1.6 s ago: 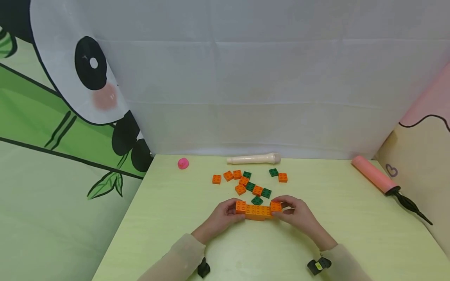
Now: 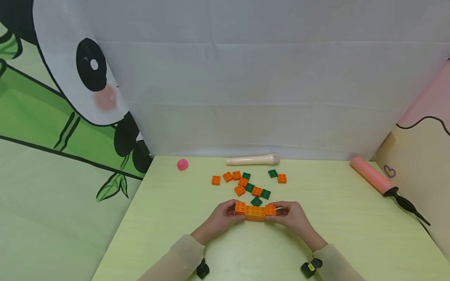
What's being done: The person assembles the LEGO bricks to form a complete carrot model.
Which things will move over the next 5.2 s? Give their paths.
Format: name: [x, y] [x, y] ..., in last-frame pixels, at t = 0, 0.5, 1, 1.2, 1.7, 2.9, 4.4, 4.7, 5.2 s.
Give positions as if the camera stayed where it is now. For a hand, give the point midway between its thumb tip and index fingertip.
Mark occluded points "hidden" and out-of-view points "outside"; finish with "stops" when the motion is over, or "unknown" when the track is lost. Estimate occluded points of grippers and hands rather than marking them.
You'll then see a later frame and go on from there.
small orange LEGO brick: [282, 179] [282, 179] [282, 179] [282, 179] [282, 179] [282, 183] [251, 207] stops
right hand: [260, 211] [261, 211] [263, 206] [271, 191] [276, 177] [274, 182] [243, 209] stops

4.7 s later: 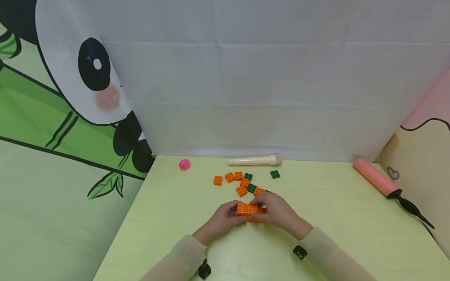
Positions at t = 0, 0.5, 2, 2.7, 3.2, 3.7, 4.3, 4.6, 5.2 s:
small orange LEGO brick: [259, 190] [259, 190] [259, 190] [259, 191] [263, 189] [265, 198] [265, 209] stops
right hand: [244, 211] [243, 212] [253, 190] [251, 192] [255, 190] [254, 198] [254, 211] stops

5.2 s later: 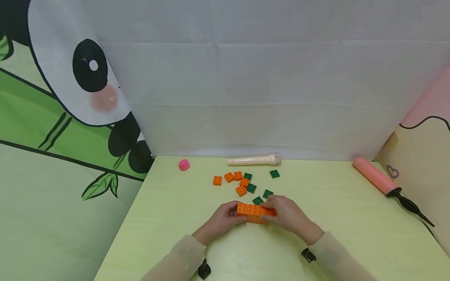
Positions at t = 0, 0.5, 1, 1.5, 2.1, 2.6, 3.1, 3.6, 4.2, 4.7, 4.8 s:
left hand: [241, 212] [241, 211] [241, 212] [241, 212] [241, 212] [241, 212] [235, 210] [213, 183] [212, 182] [217, 186] [220, 188]

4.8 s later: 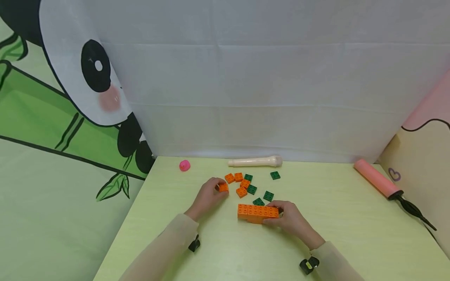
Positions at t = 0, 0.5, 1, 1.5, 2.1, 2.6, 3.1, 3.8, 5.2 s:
small orange LEGO brick: [224, 187] [241, 199] [247, 206] stops
left hand: [221, 188] [238, 199] [245, 206] [246, 206] [246, 207] [246, 207] [246, 208] [232, 195] [235, 196]

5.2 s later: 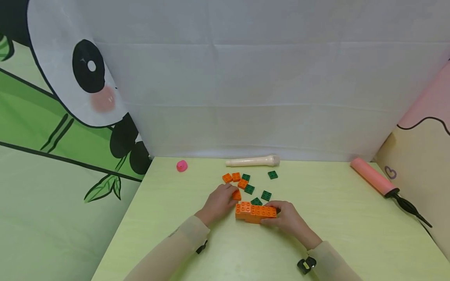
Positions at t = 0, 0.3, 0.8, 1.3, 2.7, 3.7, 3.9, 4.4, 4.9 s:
orange LEGO carrot assembly: [256, 213] [256, 213] [254, 217] [255, 218] [255, 218] [254, 219] [254, 218] [251, 221] [248, 225]
small orange LEGO brick: [271, 212] [271, 212] [269, 217] [270, 217] [270, 216] [269, 217] [269, 217] [267, 222] [265, 227]
small orange LEGO brick: [262, 211] [261, 211] [259, 215] [261, 216] [262, 215] [262, 216] [261, 216] [259, 221] [257, 225]
small orange LEGO brick: [245, 207] [245, 207] [243, 211] [245, 210] [246, 212] [245, 211] [244, 211] [241, 214] [238, 218]
small orange LEGO brick: [236, 195] [235, 196] [237, 194] [253, 210] [253, 213] [253, 213] [253, 213] [250, 217] [247, 222]
small orange LEGO brick: [243, 184] [243, 184] [243, 184] [243, 184] [243, 184] [243, 184] [243, 184] [243, 184] [239, 194]
left hand: [233, 196] [232, 197] [235, 193] [249, 210] [249, 213] [249, 214] [250, 214] [234, 196] [229, 199]
right hand: [255, 214] [255, 214] [252, 218] [252, 218] [252, 218] [254, 219] [255, 219] [252, 223] [249, 228]

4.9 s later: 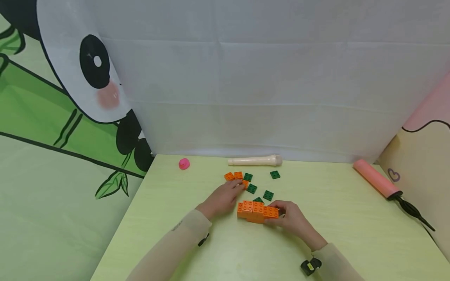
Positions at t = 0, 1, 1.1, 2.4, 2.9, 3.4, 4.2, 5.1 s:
orange LEGO carrot assembly: [257, 212] [256, 215] [256, 215] [267, 206] [266, 206] [266, 206] [260, 206] [259, 206]
small orange LEGO brick: [245, 184] [238, 195] [239, 193] [272, 201] stops
left hand: [236, 189] [234, 193] [235, 193] [265, 202] [265, 204] [263, 204] [247, 181] [227, 180]

